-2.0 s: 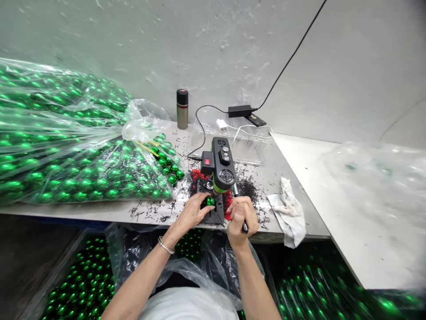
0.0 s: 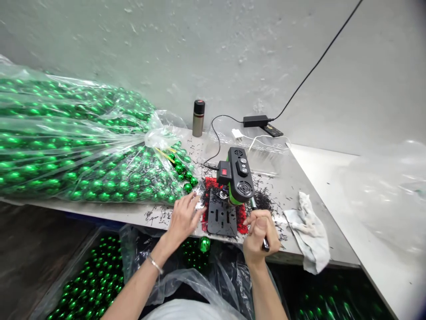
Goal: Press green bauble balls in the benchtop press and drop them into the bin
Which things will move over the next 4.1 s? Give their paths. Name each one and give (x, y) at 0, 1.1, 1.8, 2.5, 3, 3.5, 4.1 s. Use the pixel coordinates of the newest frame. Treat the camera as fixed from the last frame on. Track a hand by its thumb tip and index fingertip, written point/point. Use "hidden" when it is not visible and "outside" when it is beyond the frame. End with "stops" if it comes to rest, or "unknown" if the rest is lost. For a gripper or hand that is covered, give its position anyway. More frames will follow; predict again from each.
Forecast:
shiny green bauble: (188, 188) (212, 204) (223, 212) (224, 213) (221, 213) hidden hidden
shiny green bauble: (194, 181) (194, 181) (194, 181) (194, 181) (194, 181) (195, 186) (197, 193)
press lever with black grip: (262, 234) (267, 230) (263, 235) (248, 237) (269, 227) (261, 234) (260, 235)
left hand: (201, 209)/(201, 196) (216, 203)/(212, 199) (226, 217)/(224, 206) (227, 217)/(225, 207) (224, 220)/(223, 208) (199, 184)/(199, 179) (201, 198)/(199, 187)
right hand: (258, 219)/(249, 235) (262, 213)/(254, 230) (257, 219)/(251, 235) (248, 234)/(238, 236) (262, 214)/(253, 228) (256, 219)/(249, 234) (257, 221)/(247, 236)

